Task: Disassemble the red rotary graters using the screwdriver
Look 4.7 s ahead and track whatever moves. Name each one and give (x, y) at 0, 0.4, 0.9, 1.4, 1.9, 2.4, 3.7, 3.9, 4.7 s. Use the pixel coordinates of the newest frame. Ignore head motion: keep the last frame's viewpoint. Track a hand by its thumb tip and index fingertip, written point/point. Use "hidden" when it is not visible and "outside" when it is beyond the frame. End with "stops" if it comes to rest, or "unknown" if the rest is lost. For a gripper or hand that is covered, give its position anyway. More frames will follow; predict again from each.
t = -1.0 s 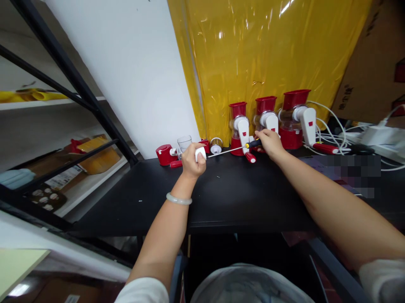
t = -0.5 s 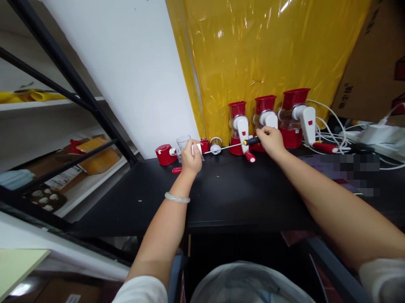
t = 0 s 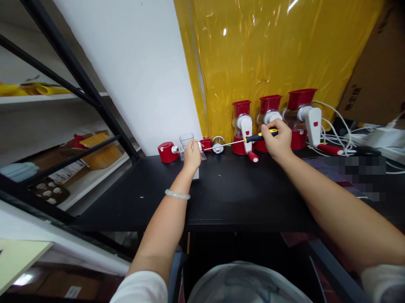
right hand: (262, 126)/(267, 132) (261, 123)/(260, 131) (258, 131)/(258, 141) (255, 126)/(260, 128) (258, 122)/(257, 132) (252, 128)/(258, 138) (251, 133)/(256, 145) (251, 131)/(257, 142) (260, 124)/(258, 136)

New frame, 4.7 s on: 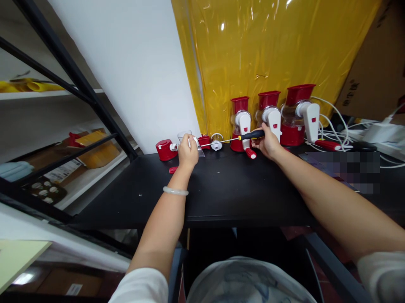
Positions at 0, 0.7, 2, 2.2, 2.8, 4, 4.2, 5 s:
right hand: (259, 120)/(256, 132) (251, 133)/(254, 134) (257, 133)/(257, 130) (259, 131)/(259, 130) (253, 124)/(257, 132) (252, 128)/(256, 130) (256, 132)/(257, 130) (255, 128)/(260, 128)

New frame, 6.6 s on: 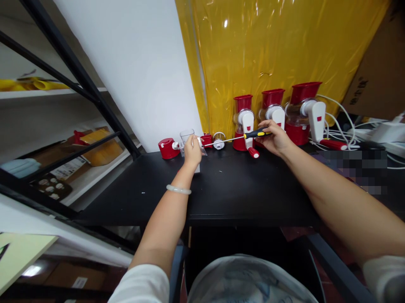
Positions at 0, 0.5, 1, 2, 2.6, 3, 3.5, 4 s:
right hand: (262, 132)/(263, 126) (257, 122)/(260, 129) (262, 131)/(263, 127) (256, 123)/(262, 127) (261, 117)/(260, 129) (258, 128)/(260, 127) (261, 125)/(262, 128) (256, 126)/(261, 128)

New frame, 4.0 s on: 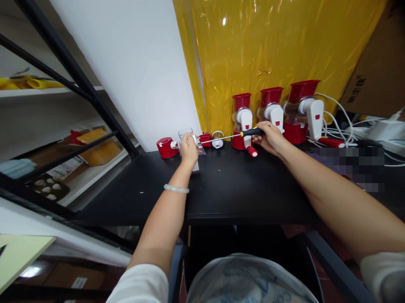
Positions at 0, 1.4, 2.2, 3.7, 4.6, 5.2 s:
right hand: (254, 125)/(259, 126) (256, 118)/(259, 128) (257, 119)/(260, 129) (257, 118)/(259, 131) (262, 113)/(259, 127) (257, 118)/(262, 131)

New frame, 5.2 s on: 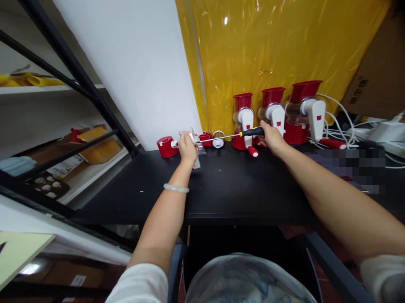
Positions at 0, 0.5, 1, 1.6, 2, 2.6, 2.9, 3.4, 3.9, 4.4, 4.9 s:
black and yellow screwdriver: (241, 134) (240, 133) (241, 133) (242, 134) (241, 135) (240, 134) (240, 140) (242, 142) stops
white grater crank with red grip: (192, 143) (192, 143) (193, 143) (194, 143) (193, 143) (189, 140) (187, 146) (190, 149) (193, 150) (194, 151) (196, 153)
left hand: (186, 128)/(195, 136) (185, 128)/(194, 136) (186, 129)/(195, 136) (188, 129)/(196, 137) (187, 129)/(195, 136) (188, 128)/(193, 134) (183, 137)/(189, 139) (186, 139)/(193, 143) (191, 140)/(197, 145) (192, 142)/(198, 146) (196, 141)/(201, 146)
right hand: (258, 117)/(263, 131) (256, 120)/(259, 130) (257, 127)/(262, 127) (262, 130)/(262, 127) (255, 119)/(260, 130) (262, 115)/(258, 128) (255, 127)/(256, 136) (265, 124)/(259, 134) (259, 127)/(258, 133) (258, 131)/(258, 135) (260, 131)/(260, 134)

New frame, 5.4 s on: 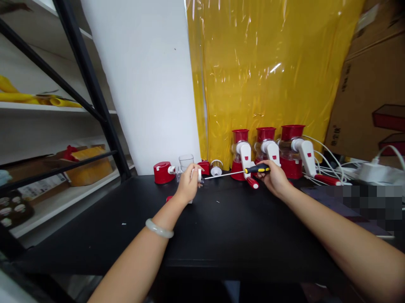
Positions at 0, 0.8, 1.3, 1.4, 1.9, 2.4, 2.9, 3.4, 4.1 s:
left hand: (199, 166)/(202, 171) (195, 162)/(200, 169) (196, 163)/(200, 169) (196, 162)/(200, 169) (194, 162)/(198, 169) (195, 163)/(199, 169) (195, 163)/(199, 169) (197, 165)/(201, 170) (212, 177)/(206, 170)
right hand: (261, 161)/(261, 164) (263, 156)/(264, 161) (265, 159)/(264, 160) (266, 156)/(265, 160) (262, 159)/(262, 160) (259, 161)/(260, 160) (257, 155)/(258, 164) (258, 154)/(260, 163) (263, 157)/(265, 162)

